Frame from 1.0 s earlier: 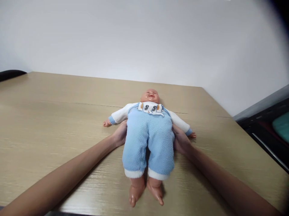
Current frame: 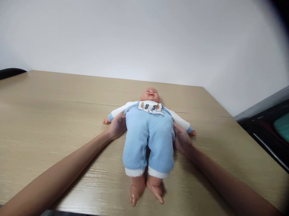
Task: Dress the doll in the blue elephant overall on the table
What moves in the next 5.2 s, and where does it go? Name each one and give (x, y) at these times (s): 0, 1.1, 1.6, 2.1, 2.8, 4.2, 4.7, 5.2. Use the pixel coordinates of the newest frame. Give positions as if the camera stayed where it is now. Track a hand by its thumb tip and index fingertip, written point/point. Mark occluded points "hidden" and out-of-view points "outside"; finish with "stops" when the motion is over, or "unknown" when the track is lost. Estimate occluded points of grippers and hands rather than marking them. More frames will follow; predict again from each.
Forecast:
right hand: (169, 121)/(166, 124) (163, 114)/(165, 118) (143, 94)/(143, 95) (127, 108)/(122, 111) (135, 102)/(128, 100) (136, 103)/(139, 104) (138, 101)/(142, 102) (138, 101)/(142, 102)

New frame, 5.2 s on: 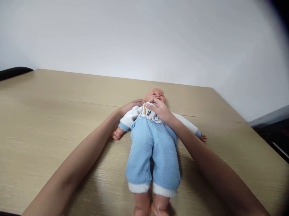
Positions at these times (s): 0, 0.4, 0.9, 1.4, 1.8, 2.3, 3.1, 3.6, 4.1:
left hand: (148, 106)/(147, 107) (145, 101)/(144, 100) (137, 126)/(135, 122) (131, 118)/(133, 120) (139, 110)/(142, 109) (172, 117)/(172, 114) (181, 120)/(181, 118) (178, 116)/(179, 114) (174, 111)/(171, 112)
right hand: (144, 104)/(149, 105) (154, 110)/(159, 113) (152, 110)/(155, 113) (153, 111)/(155, 114) (168, 117)/(166, 107) (189, 136)/(194, 124) (176, 119)/(179, 109) (178, 123)/(173, 116) (178, 120)/(174, 122)

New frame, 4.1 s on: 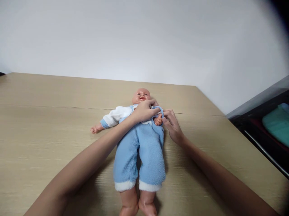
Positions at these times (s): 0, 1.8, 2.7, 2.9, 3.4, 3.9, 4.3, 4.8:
left hand: (159, 109)/(157, 111) (151, 109)/(153, 106) (154, 106)/(152, 105) (154, 105)/(152, 105) (163, 109)/(160, 109) (167, 123)/(158, 124) (165, 118)/(160, 120) (164, 121)/(161, 120)
right hand: (162, 118)/(159, 120) (160, 108)/(157, 113) (178, 127)/(178, 123) (177, 126)/(178, 121) (163, 135)/(162, 129) (164, 124)/(163, 126) (161, 126)/(162, 127) (162, 130)/(161, 131)

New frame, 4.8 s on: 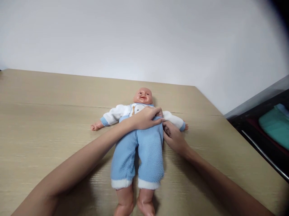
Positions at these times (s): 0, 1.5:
left hand: (163, 120)/(161, 119) (161, 115)/(160, 105)
right hand: (162, 129)/(160, 130) (167, 130)/(166, 123)

